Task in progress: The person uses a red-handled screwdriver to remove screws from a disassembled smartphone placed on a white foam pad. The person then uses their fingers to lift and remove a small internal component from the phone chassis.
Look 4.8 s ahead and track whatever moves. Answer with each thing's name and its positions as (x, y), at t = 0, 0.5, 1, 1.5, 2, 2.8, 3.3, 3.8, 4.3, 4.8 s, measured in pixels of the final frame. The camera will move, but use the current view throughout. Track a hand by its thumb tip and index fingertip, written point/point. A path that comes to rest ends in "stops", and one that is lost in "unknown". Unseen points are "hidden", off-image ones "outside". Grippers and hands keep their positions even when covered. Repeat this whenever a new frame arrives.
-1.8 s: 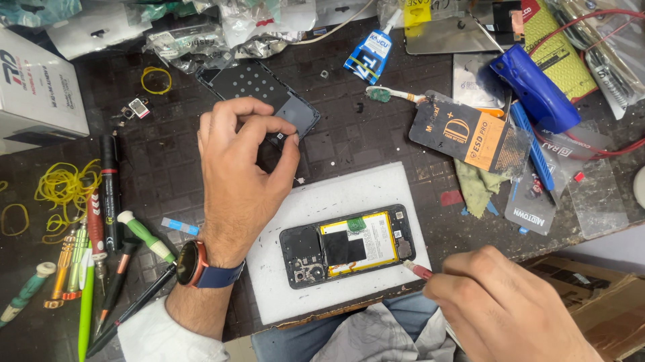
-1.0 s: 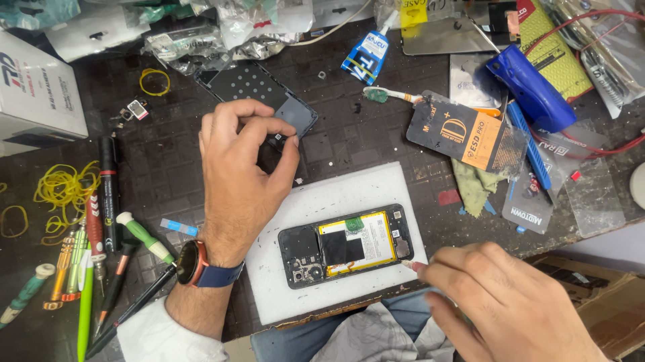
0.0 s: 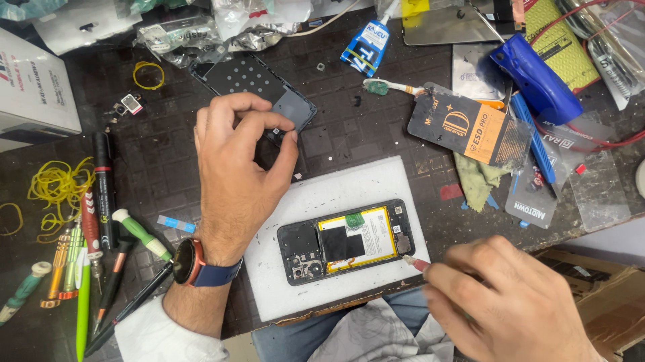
red-handled precision screwdriver: (423, 266) (449, 270) (488, 239) (415, 262) (407, 252) (420, 254) (415, 277) (403, 277) (395, 262) (395, 222)
left hand: (291, 137)/(285, 128) (293, 138)/(287, 128) (363, 232)/(361, 202) (338, 179)/(337, 169) (336, 178)/(334, 168) (334, 178)/(333, 168) (334, 179)/(333, 169) (334, 179)/(333, 171) (336, 178)/(331, 171) (320, 157)/(312, 150)
right hand: (438, 297)/(439, 279) (451, 283)/(461, 267) (530, 232)/(514, 226) (402, 269)/(407, 253) (403, 264)/(410, 248) (413, 259)/(421, 247) (409, 269)/(403, 254) (401, 276)/(403, 255) (401, 269)/(404, 252) (385, 226)/(391, 212)

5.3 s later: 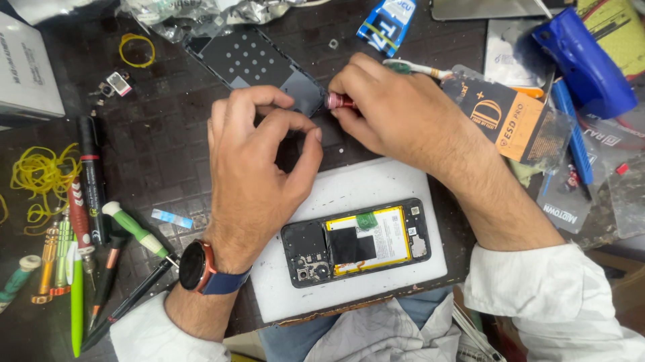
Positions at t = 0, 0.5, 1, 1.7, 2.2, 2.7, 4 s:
red-handled precision screwdriver: (345, 102) (346, 100) (448, 81) (479, 198) stops
left hand: (314, 138)/(306, 128) (315, 137)/(307, 129) (315, 143)/(307, 137) (327, 148)/(320, 140) (328, 148)/(319, 140) (331, 152)/(324, 143) (336, 156)/(329, 150)
right hand: (334, 111)/(341, 94) (345, 106)/(343, 88) (444, 107)/(441, 81) (456, 205)/(528, 170) (460, 198)/(533, 173) (477, 197)/(536, 166) (478, 186)/(531, 162)

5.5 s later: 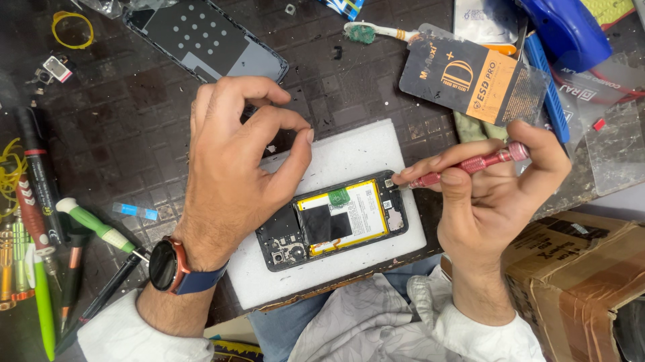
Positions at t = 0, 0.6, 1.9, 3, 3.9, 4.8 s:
red-handled precision screwdriver: (460, 169) (476, 176) (401, 190) (398, 182) (265, 67) (292, 35)
left hand: (304, 137)/(298, 130) (306, 135)/(297, 135) (308, 139)/(300, 133) (304, 135)/(297, 134) (256, 105)/(244, 96) (252, 107)/(237, 106)
right hand: (449, 162)/(510, 136) (462, 171)/(527, 148) (395, 201)/(407, 191) (396, 195)/(410, 178) (268, 80)/(283, 60) (298, 65)/(298, 38)

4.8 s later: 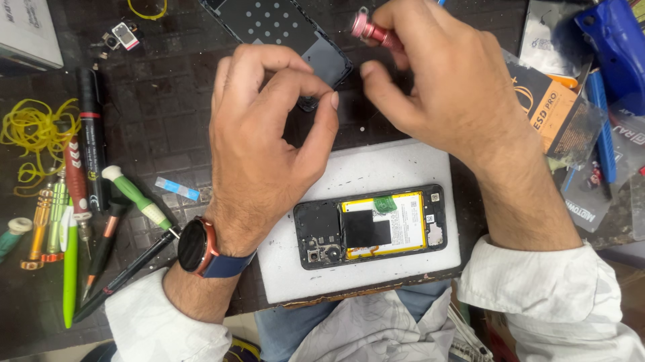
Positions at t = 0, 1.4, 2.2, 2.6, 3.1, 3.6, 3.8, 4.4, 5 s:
red-handled precision screwdriver: (381, 35) (350, 226) (361, 251) hidden hidden hidden (362, 293) (367, 269) (342, 272)
left hand: (332, 102)/(319, 98) (313, 91)/(296, 100) (315, 91)/(297, 100) (321, 93)/(304, 99) (325, 95)/(309, 95) (326, 98)/(311, 98) (329, 102)/(311, 103) (331, 103)/(316, 100) (332, 104)/(317, 101)
right hand: (378, 66)/(387, 39) (355, 245)/(313, 242) (356, 296)/(305, 286) (355, 289)/(332, 310) (371, 310)/(351, 314) (409, 262)/(411, 305) (378, 285)/(370, 315) (358, 313)/(363, 252) (342, 326)/(335, 264)

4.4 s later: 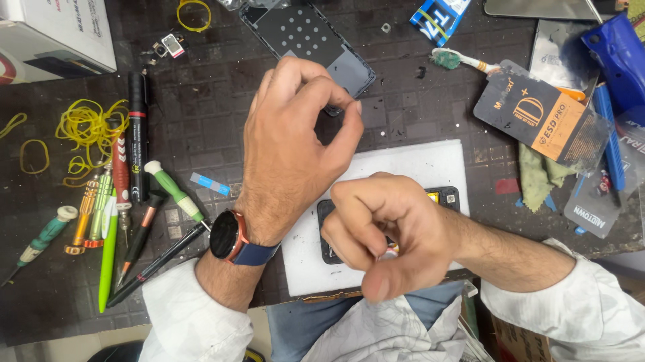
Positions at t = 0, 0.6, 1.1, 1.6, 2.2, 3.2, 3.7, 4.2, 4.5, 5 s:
red-handled precision screwdriver: (387, 253) (365, 253) (385, 261) (393, 259) (400, 257) (403, 249) (405, 246) (408, 243) (454, 208) (391, 230)
left hand: (355, 110)/(342, 106) (355, 111)/(342, 107) (354, 108)/(338, 105) (355, 108)/(342, 105) (358, 108)/(342, 110) (361, 110)/(346, 109) (365, 112)/(348, 112) (370, 124)/(358, 120) (368, 129)/(360, 125) (366, 125)/(356, 121)
right hand: (381, 288)/(382, 242) (368, 294)/(357, 250) (350, 306)/(356, 265) (354, 272)/(378, 242) (402, 261)/(351, 237) (414, 286)/(369, 243) (408, 275)/(379, 241) (422, 259)/(423, 238) (465, 210)/(485, 198) (401, 231)/(412, 216)

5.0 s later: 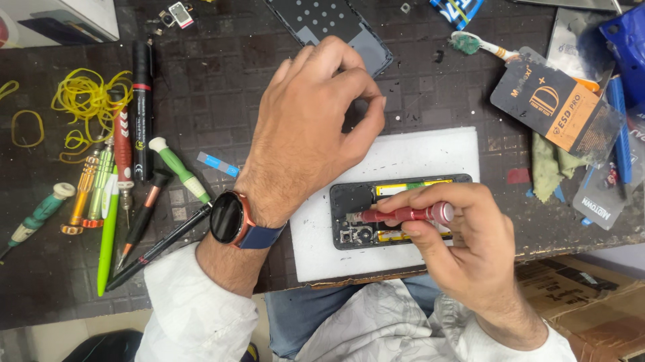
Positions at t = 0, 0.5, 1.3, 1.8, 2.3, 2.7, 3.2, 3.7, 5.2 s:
red-handled precision screwdriver: (401, 215) (387, 227) (361, 265) (339, 297) hidden hidden hidden (345, 239) hidden
left hand: (379, 107)/(369, 103) (378, 106)/(367, 103) (377, 106)/(367, 100) (375, 104)/(365, 98) (367, 102)/(357, 96) (370, 102)/(359, 97) (371, 100)/(361, 97) (377, 104)/(366, 98) (357, 74)/(344, 69)
right hand: (410, 217)/(423, 201) (384, 233)/(386, 205) (350, 253)/(301, 257) (353, 293)/(320, 299) (359, 277)/(348, 273) (356, 262)/(350, 264) (357, 260)/(350, 261) (354, 256)/(359, 253) (357, 262)/(364, 250)

